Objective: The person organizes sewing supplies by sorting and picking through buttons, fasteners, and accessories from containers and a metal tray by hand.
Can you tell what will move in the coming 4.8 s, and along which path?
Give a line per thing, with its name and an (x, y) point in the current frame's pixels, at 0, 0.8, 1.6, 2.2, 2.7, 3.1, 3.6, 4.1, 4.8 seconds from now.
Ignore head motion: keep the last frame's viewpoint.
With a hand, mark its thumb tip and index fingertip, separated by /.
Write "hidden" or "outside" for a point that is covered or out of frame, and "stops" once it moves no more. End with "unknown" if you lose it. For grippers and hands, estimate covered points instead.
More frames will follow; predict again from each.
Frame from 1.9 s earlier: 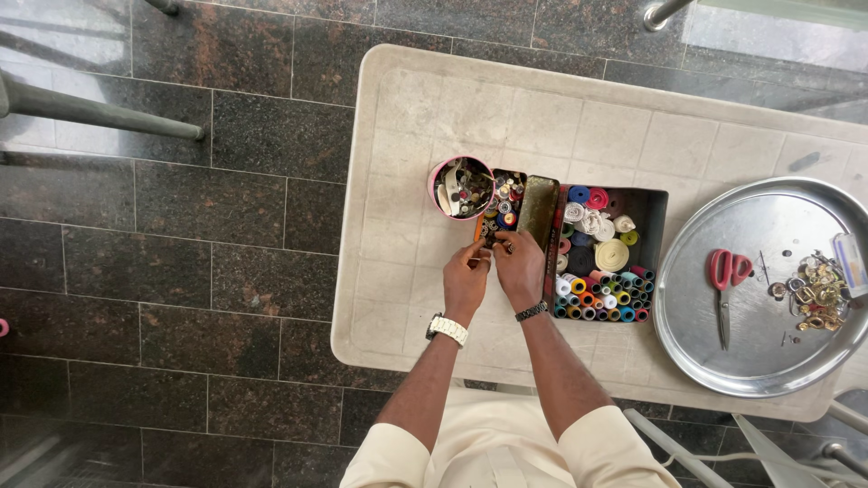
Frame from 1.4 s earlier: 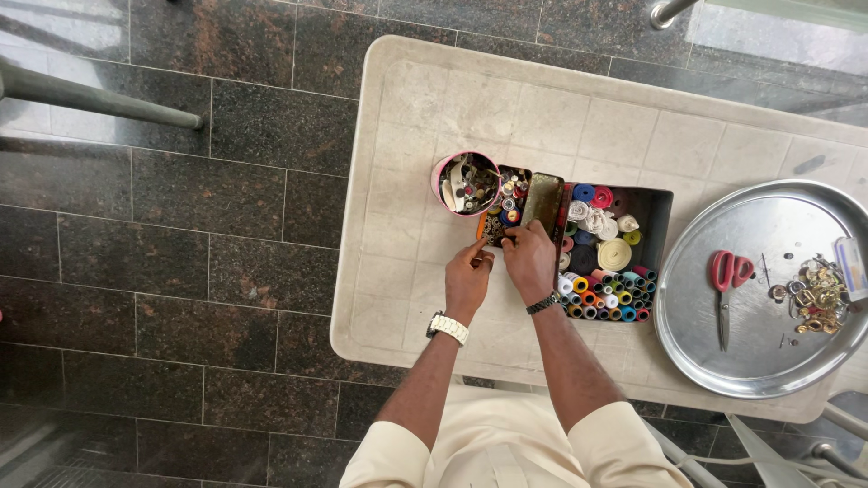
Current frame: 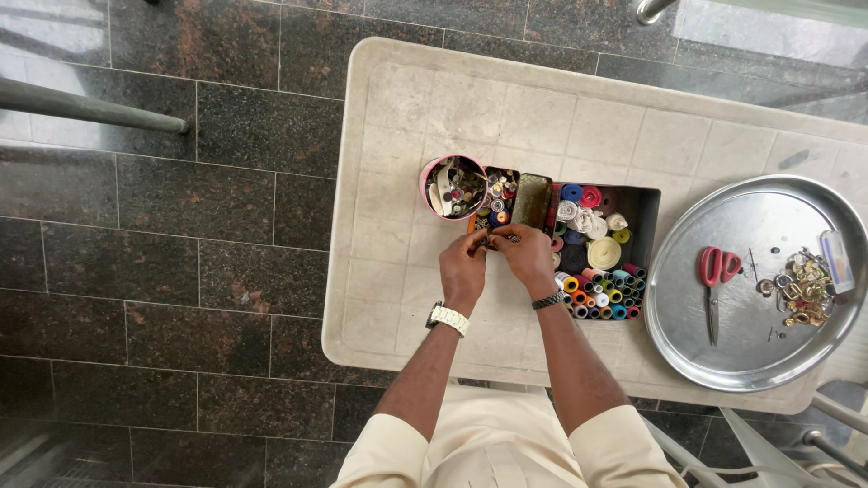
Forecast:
left hand: (485, 249)/(483, 232) (467, 251)/(469, 235) (489, 245)/(488, 239) (475, 244)/(473, 235) (473, 245)/(470, 237) (472, 246)/(471, 236) (473, 246)/(472, 234) (468, 268)/(462, 251) (550, 321)/(552, 285)
right hand: (494, 238)/(497, 233) (489, 232)/(495, 225) (501, 245)/(501, 234) (498, 227)/(500, 220) (497, 222)/(495, 219) (501, 224)/(494, 221) (499, 231)/(490, 221) (498, 252)/(494, 234) (565, 322)/(578, 285)

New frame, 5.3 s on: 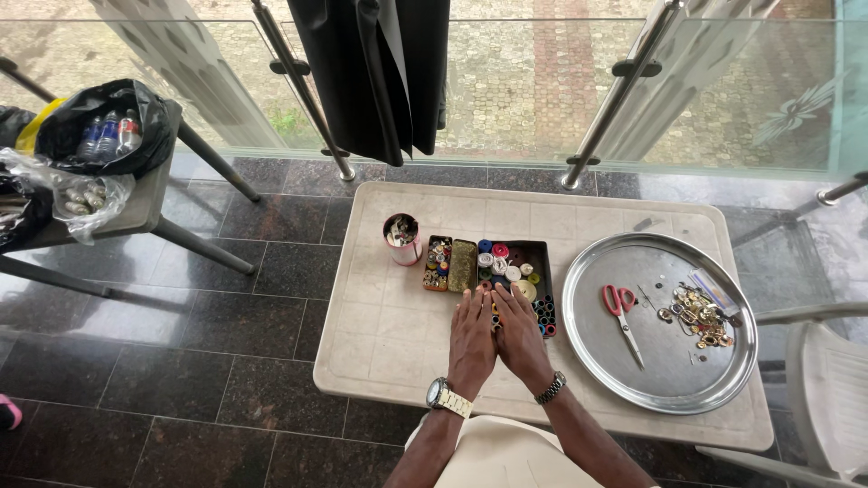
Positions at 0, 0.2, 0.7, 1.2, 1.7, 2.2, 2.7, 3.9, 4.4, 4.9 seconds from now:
left hand: (486, 326)/(486, 291) (494, 339)/(492, 304) (519, 361)/(515, 331) (535, 377)/(539, 340) (571, 383)/(586, 347) (658, 422)/(675, 385) (753, 462)/(765, 425) (772, 440)/(790, 414) (770, 424)/(781, 400) (785, 405)/(792, 383)
right hand: (498, 328)/(495, 292) (508, 341)/(503, 306) (529, 359)/(527, 330) (542, 375)/(548, 343) (582, 387)/(596, 352) (671, 425)/(688, 390) (769, 469)/(789, 434) (794, 447)/(810, 421) (787, 427)/(798, 404) (805, 407)/(810, 386)

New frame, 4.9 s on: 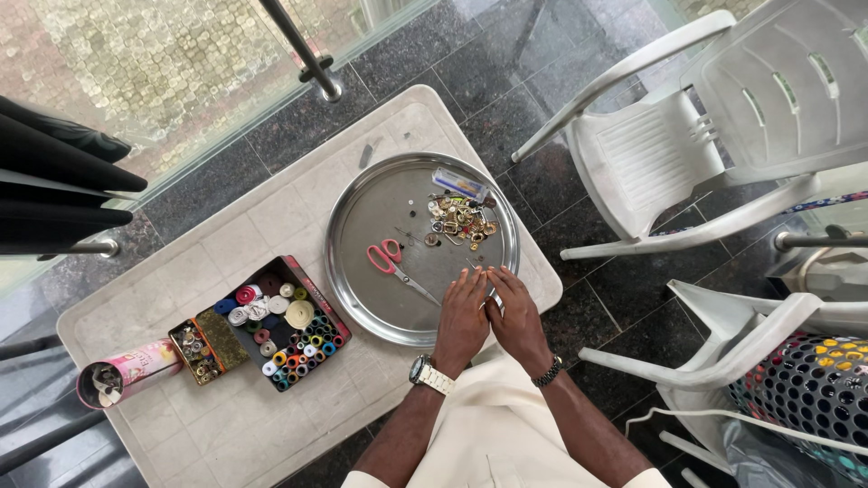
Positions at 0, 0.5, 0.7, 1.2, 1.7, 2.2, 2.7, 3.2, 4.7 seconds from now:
round gold button: hidden hidden hidden hidden hidden hidden (483, 239) (476, 245) (463, 262)
left hand: (480, 303)/(482, 273) (483, 276)/(479, 248) (477, 269)/(471, 242) (463, 235)/(461, 225) (473, 243)/(468, 227) (475, 241)/(472, 226) (473, 239)/(467, 227) (479, 241)/(479, 237) (465, 268)/(461, 253)
right hand: (490, 300)/(490, 273) (488, 267)/(486, 245) (483, 256)/(478, 237) (479, 237)/(477, 232) (485, 233)/(486, 229) (483, 237)/(488, 235) (488, 243)/(492, 240) (485, 247)/(484, 244) (496, 229)/(495, 222)

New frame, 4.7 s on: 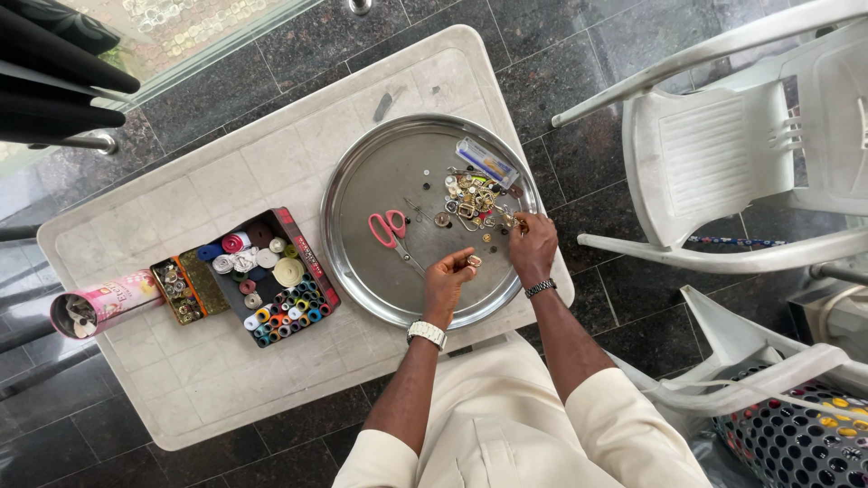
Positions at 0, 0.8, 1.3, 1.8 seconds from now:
round gold button: (473, 262) (469, 271) (490, 233) (495, 237)
small metal fastener: (517, 224) (511, 227) (499, 237) (502, 241)
left hand: (473, 271)/(473, 250) (470, 280)/(468, 259) (492, 228)/(490, 242) (498, 237)/(494, 242)
right hand: (518, 227)/(519, 219) (520, 229)/(517, 223) (506, 244)/(500, 236) (506, 245)/(505, 238)

